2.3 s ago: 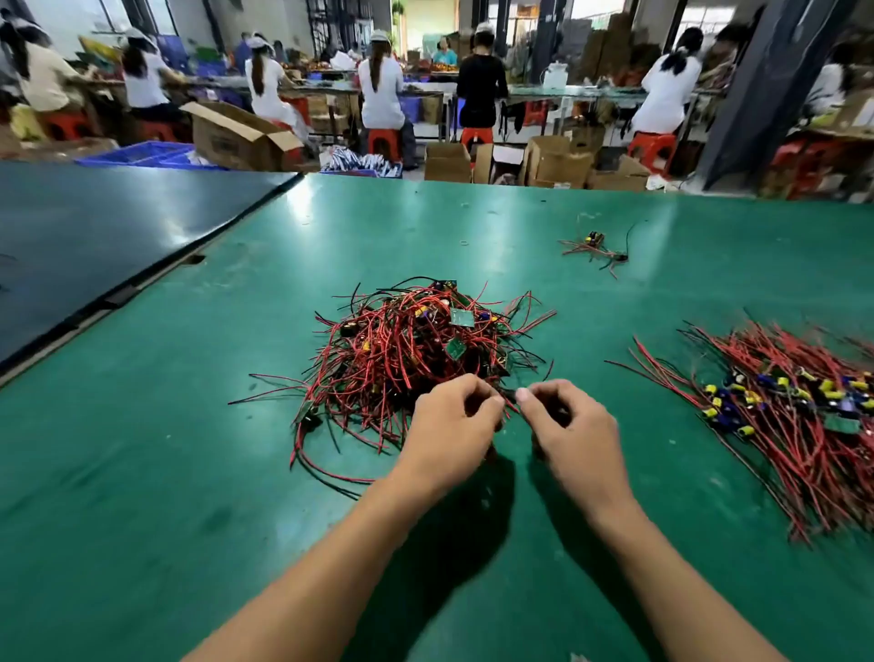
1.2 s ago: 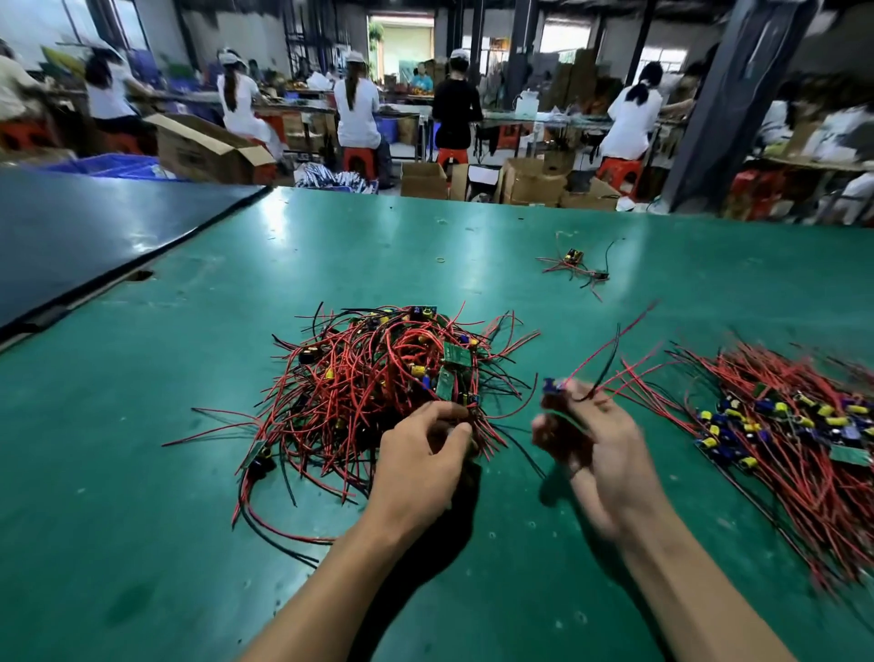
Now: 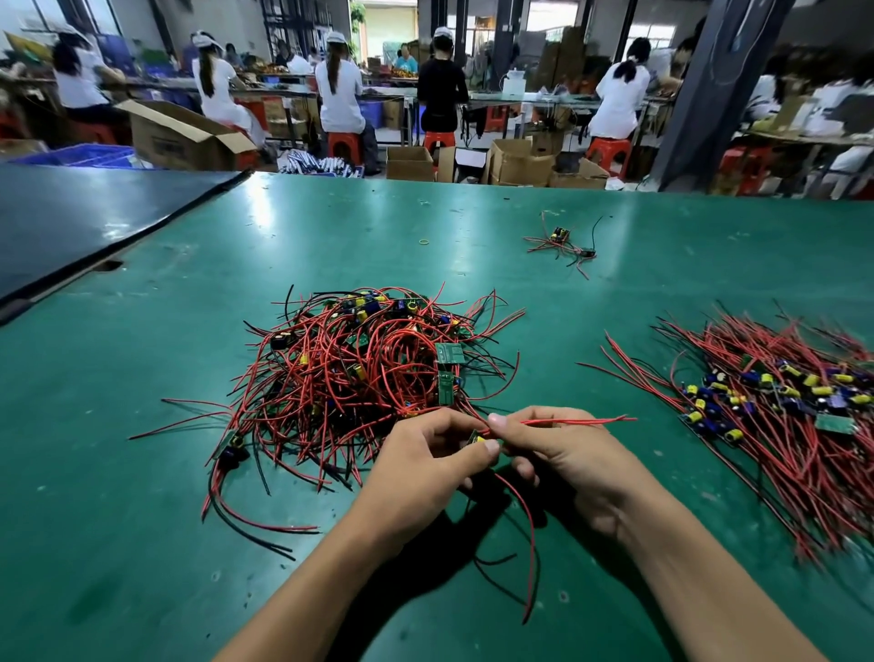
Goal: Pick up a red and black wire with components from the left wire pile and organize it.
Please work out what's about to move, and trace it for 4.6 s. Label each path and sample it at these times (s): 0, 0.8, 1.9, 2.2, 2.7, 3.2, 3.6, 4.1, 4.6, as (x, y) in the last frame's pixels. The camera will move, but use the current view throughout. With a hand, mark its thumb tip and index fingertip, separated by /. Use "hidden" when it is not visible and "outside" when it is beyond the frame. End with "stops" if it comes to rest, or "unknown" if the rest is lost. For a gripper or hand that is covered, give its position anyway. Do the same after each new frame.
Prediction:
small circuit board with red and black wires: (482, 442) (483, 457) (489, 478) (480, 475) (490, 488) (473, 482) (476, 492) (472, 490) (479, 460)
left hand: (495, 446)/(495, 438) (482, 425)/(491, 438) (492, 432)/(506, 444) (492, 440)/(503, 457) (507, 446)/(517, 460) (495, 437)/(504, 462) (503, 446)/(510, 471) (501, 444)/(509, 467) (486, 406)/(500, 408)
right hand: (485, 428)/(494, 437) (478, 408)/(478, 420) (477, 409)/(480, 421) (486, 398)/(486, 429) (525, 369)/(514, 410) (492, 398)/(494, 423) (525, 376)/(541, 406) (566, 355)/(537, 395) (501, 419)/(505, 424)

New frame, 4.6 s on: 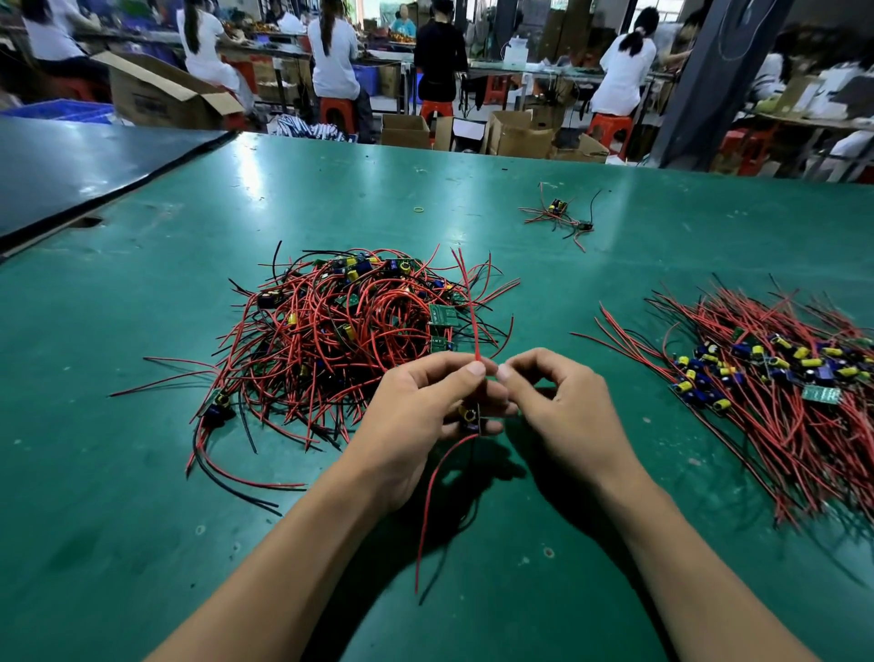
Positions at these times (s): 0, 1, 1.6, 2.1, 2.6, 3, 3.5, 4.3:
small circuit board with red and black wires: (471, 416) (494, 354) (513, 370) (497, 425) (505, 409) (485, 425) (476, 431) (476, 450)
left hand: (480, 363)/(494, 366) (458, 349)/(456, 347) (476, 370)/(486, 371) (492, 393)/(477, 380) (489, 403)/(504, 397) (494, 412)/(493, 410) (494, 419)/(479, 417) (491, 400)/(499, 412)
right hand: (494, 379)/(499, 384) (501, 349)/(488, 343) (505, 365)/(487, 362) (476, 391)/(458, 380) (488, 362)/(484, 376) (475, 382)/(463, 386) (522, 337)/(514, 359) (476, 372)/(468, 391)

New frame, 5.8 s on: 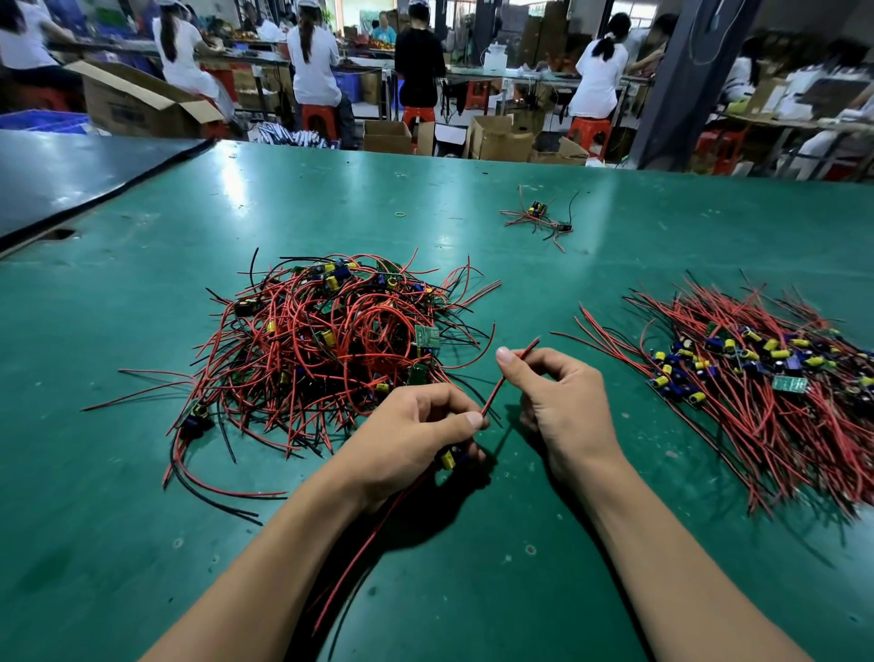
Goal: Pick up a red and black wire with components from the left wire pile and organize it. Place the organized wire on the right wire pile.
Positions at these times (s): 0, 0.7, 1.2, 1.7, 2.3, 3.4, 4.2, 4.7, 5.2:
small circuit board with red and black wires: (453, 456) (457, 461) (457, 424) (502, 382) (573, 383) (655, 384) stops
small circuit board with red and black wires: (426, 336) (426, 336) (426, 336) (426, 336) (426, 336) (434, 350) (473, 382) (467, 439) (479, 446)
left hand: (479, 419)/(480, 427) (483, 420)/(484, 432) (434, 354)/(467, 379) (415, 337)/(450, 351) (417, 351)/(430, 360) (437, 360)/(433, 340) (446, 359)/(463, 374) (490, 414)/(474, 398) (485, 398)/(494, 412)
right hand: (497, 348)/(509, 376) (531, 328)/(548, 360) (513, 324)/(515, 361) (485, 378)/(501, 376) (518, 379)/(530, 374) (472, 368)/(473, 356) (489, 357)/(489, 365) (478, 354)/(476, 383) (478, 351)/(498, 391)

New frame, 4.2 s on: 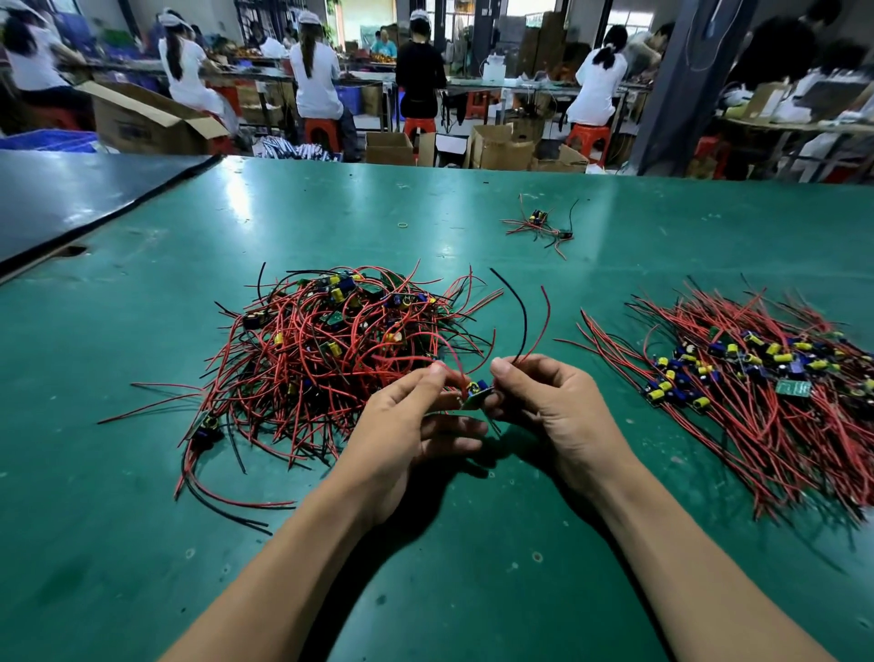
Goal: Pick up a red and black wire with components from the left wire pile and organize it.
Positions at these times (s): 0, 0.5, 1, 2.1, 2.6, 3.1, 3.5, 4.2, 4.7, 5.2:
small circuit board with red and black wires: (477, 392) (472, 448) (484, 455) (475, 454) (466, 454) (473, 459) (464, 453) (469, 465) (498, 498) (480, 414)
left hand: (449, 369)/(466, 384) (494, 423)/(478, 407) (489, 407)/(498, 420) (485, 409)/(494, 432) (481, 406)/(483, 430) (493, 418)/(497, 435) (479, 404)/(498, 425) (494, 420)/(506, 427) (513, 462)/(521, 449) (468, 380)/(464, 378)
right hand: (492, 367)/(492, 374) (481, 363)/(480, 392) (480, 360)/(501, 400) (481, 365)/(478, 398) (494, 354)/(484, 385) (510, 348)/(510, 387) (471, 375)/(458, 400) (549, 331)/(532, 376) (559, 323)/(534, 356) (468, 412)/(466, 403)

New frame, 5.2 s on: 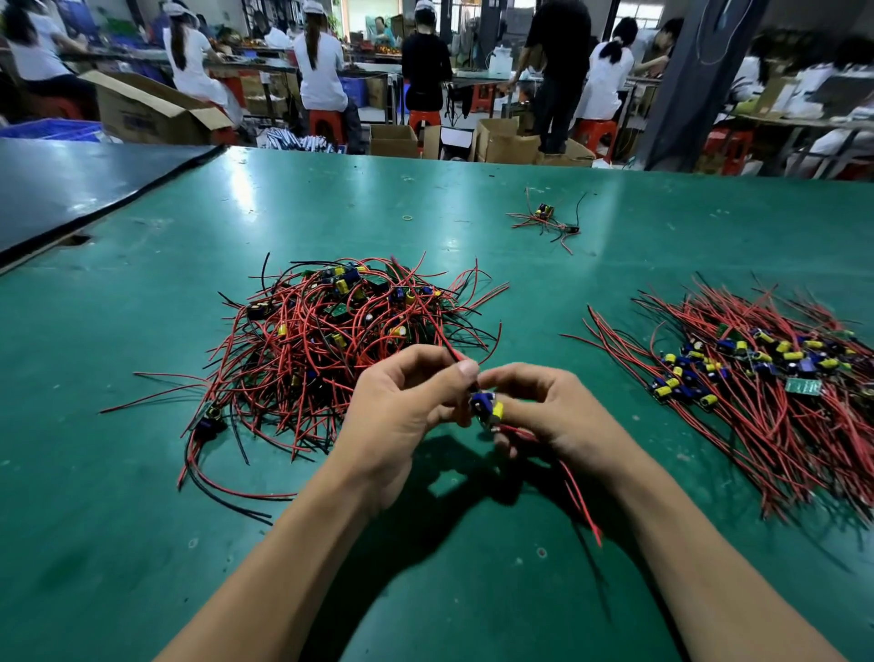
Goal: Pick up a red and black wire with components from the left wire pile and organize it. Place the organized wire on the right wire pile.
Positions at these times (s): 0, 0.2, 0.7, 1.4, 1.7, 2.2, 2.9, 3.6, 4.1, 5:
small circuit board with red and black wires: (486, 407) (476, 387) (517, 356) (505, 425) (504, 450) (488, 450) (485, 452) (491, 468) (491, 406) (600, 387)
left hand: (474, 372)/(471, 370) (455, 355)/(453, 352) (479, 388)/(478, 355) (515, 428)/(513, 405) (505, 408)/(513, 418) (499, 407)/(501, 420) (497, 404)/(501, 424) (513, 423)/(513, 442) (431, 346)/(482, 368) (431, 396)/(419, 358)
right hand: (474, 404)/(471, 395) (470, 418)/(462, 398) (526, 332)/(511, 365) (505, 346)/(495, 381) (483, 361)/(483, 390) (502, 345)/(491, 378) (487, 359)/(473, 389) (566, 323)/(556, 363) (498, 343)/(502, 370) (541, 377)/(563, 367)

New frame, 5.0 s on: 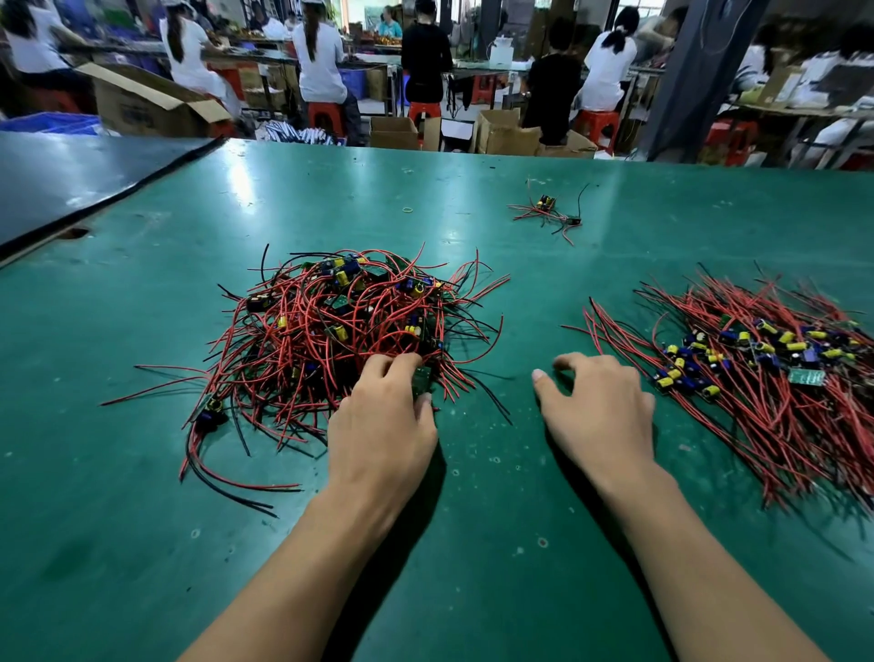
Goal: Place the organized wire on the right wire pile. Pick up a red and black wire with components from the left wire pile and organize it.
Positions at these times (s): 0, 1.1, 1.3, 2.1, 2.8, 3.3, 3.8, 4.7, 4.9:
small circuit board with red and black wires: (601, 378) (645, 377) stops
small circuit board with red and black wires: (421, 378) (484, 379) (502, 385) (484, 403) (478, 434) (477, 447) (490, 458) (480, 459) (475, 450)
left hand: (432, 388)/(420, 350) (490, 380)/(490, 353) (502, 386)/(511, 356) (477, 386)/(477, 373) (486, 400)/(498, 404) (491, 407)/(501, 425) (509, 412)/(521, 425) (511, 416)/(513, 439) (500, 404)/(502, 426)
right hand: (542, 369)/(564, 358) (489, 361)/(478, 360) (490, 365)/(481, 357) (490, 362)/(479, 371) (476, 368)/(467, 391) (477, 368)/(475, 391) (534, 321)/(518, 360) (551, 318)/(543, 360) (503, 340)/(486, 380)

